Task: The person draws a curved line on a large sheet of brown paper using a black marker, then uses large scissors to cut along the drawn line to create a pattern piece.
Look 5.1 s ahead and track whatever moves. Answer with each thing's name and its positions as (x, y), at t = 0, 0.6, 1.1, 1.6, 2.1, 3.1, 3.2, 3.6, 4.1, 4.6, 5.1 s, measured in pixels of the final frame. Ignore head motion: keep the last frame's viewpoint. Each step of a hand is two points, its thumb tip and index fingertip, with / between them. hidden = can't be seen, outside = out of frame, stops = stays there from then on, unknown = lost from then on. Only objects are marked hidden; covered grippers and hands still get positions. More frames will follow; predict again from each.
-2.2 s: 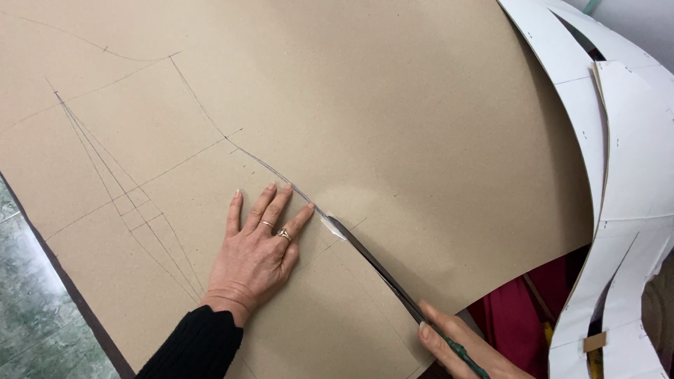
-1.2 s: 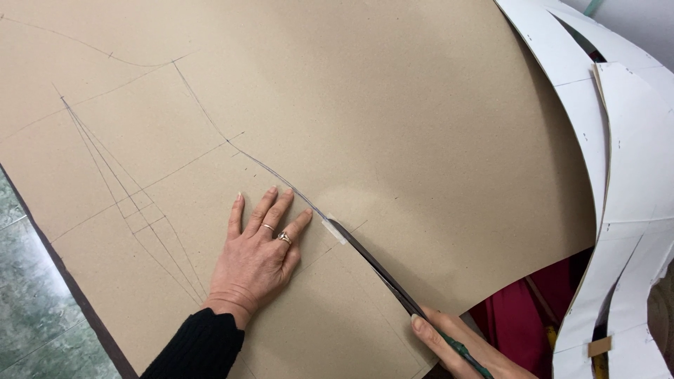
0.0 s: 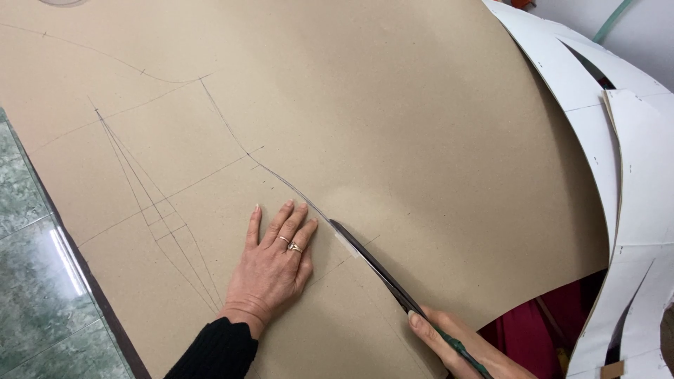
large scissors with green handles: (409, 303) (404, 296) (397, 287) (397, 285) (388, 276) (375, 259) (373, 259) (376, 256) (378, 253) (376, 250) (377, 243)
left hand: (308, 253)/(315, 220) (307, 250)/(307, 223) (308, 252)/(307, 222) (307, 251)/(307, 223) (307, 252)/(307, 224) (306, 254)/(306, 228) (306, 254)/(305, 227) (274, 247)/(292, 214) (282, 235)/(267, 187) stops
right hand: (413, 321)/(412, 307) (411, 313)/(398, 294) (397, 295)/(390, 291) (394, 289)/(389, 303) (382, 283)/(373, 300) (371, 268)/(374, 289) (367, 265)/(373, 287) (370, 267)/(366, 274) (409, 297)/(380, 267) (376, 269)/(365, 265) (377, 260)/(371, 260)

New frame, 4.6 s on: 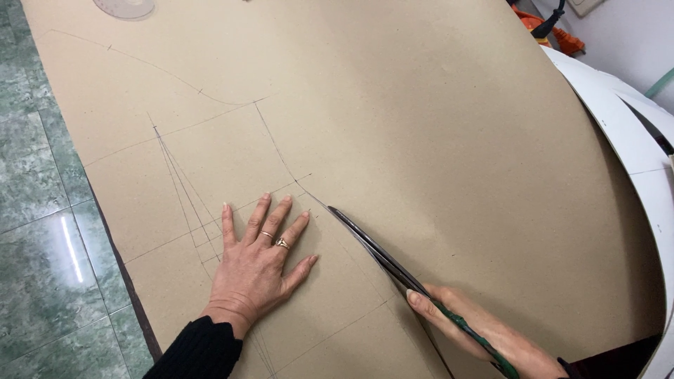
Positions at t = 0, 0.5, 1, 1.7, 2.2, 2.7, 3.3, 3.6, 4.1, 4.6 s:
large scissors with green handles: (417, 287) (415, 278) (414, 275) (404, 263) (405, 261) (397, 260) (390, 264) (383, 260) (380, 260) (377, 264)
left hand: (315, 260)/(309, 212) (317, 260)/(304, 211) (316, 259)/(301, 210) (315, 259)/(296, 208) (317, 257)/(299, 211) (316, 260)/(296, 211) (313, 262)/(293, 214) stops
right hand: (419, 309)/(402, 300) (417, 298)/(406, 294) (406, 285)/(425, 298) (397, 270)/(405, 286) (400, 271)/(407, 288) (388, 259)/(412, 290) (380, 261)/(401, 293) (376, 256)/(398, 290) (374, 259)/(396, 293) (372, 263)/(392, 295)

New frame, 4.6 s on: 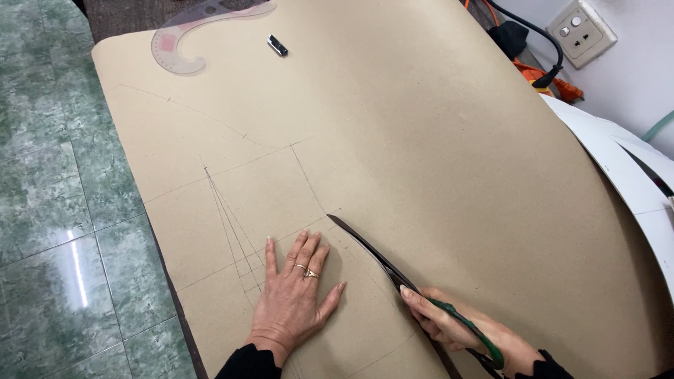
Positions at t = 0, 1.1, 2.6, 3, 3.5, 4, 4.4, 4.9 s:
large scissors with green handles: (409, 288) (402, 291) (392, 285) (387, 275) (397, 269) (383, 268) stops
right hand: (404, 288)/(423, 318) (396, 293)/(417, 319) (385, 281)/(391, 316) (382, 269)/(379, 300) (395, 261)/(417, 309) (376, 271)/(354, 301) (375, 272)/(372, 282) (376, 268)/(369, 277)

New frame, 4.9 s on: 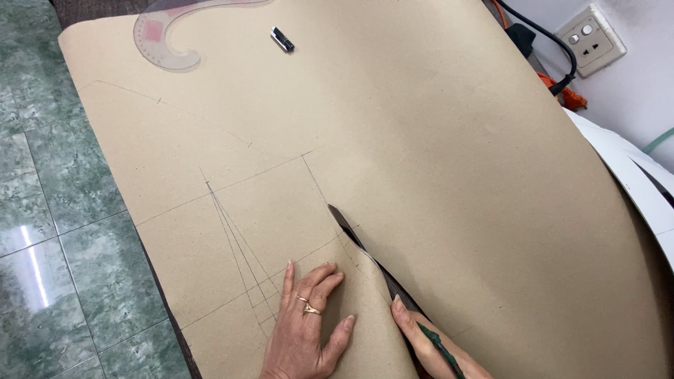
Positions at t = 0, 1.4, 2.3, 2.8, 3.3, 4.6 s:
large scissors with green handles: (396, 292) hidden hidden (376, 274) (371, 264) (363, 252)

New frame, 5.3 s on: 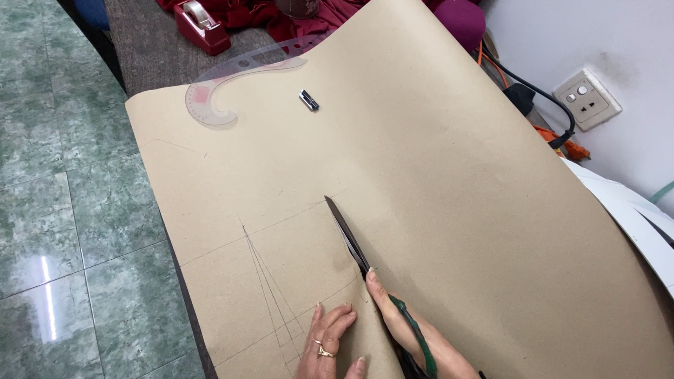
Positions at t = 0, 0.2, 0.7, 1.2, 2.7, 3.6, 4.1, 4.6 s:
large scissors with green handles: (373, 280) (373, 280) (371, 281) (379, 287) (374, 282) (382, 271) (389, 262) (419, 228)
left hand: (365, 354)/(353, 315) (365, 354)/(354, 314) (362, 354)/(352, 314) (364, 354)/(354, 316) (367, 354)/(356, 312) (348, 340)/(357, 313) (303, 312)/(310, 262) (291, 283)/(307, 239)
right hand: (370, 273)/(366, 276) (370, 268)/(350, 280) (368, 268)/(343, 286) (372, 276)/(370, 290) (367, 272)/(342, 290) (381, 260)/(399, 302) (386, 258)/(401, 296) (418, 233)/(426, 250)

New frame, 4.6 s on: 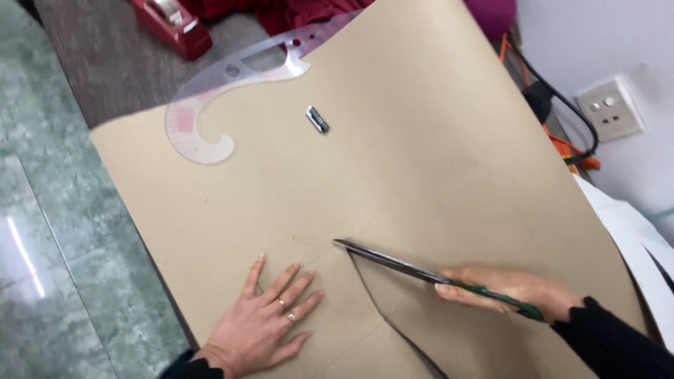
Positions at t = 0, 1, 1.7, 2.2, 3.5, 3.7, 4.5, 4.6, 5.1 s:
large scissors with green handles: (437, 279) (449, 230) (444, 221) (445, 223) (447, 224) (445, 222) (449, 215) stops
left hand: (309, 339)/(323, 294) (325, 324)/(345, 284) stops
right hand: (439, 292)/(443, 300) (455, 238)/(454, 247) (451, 233)/(457, 242) (452, 236)/(448, 244) (452, 238)/(470, 237) (452, 238)/(470, 234) (455, 232)/(472, 223) stops

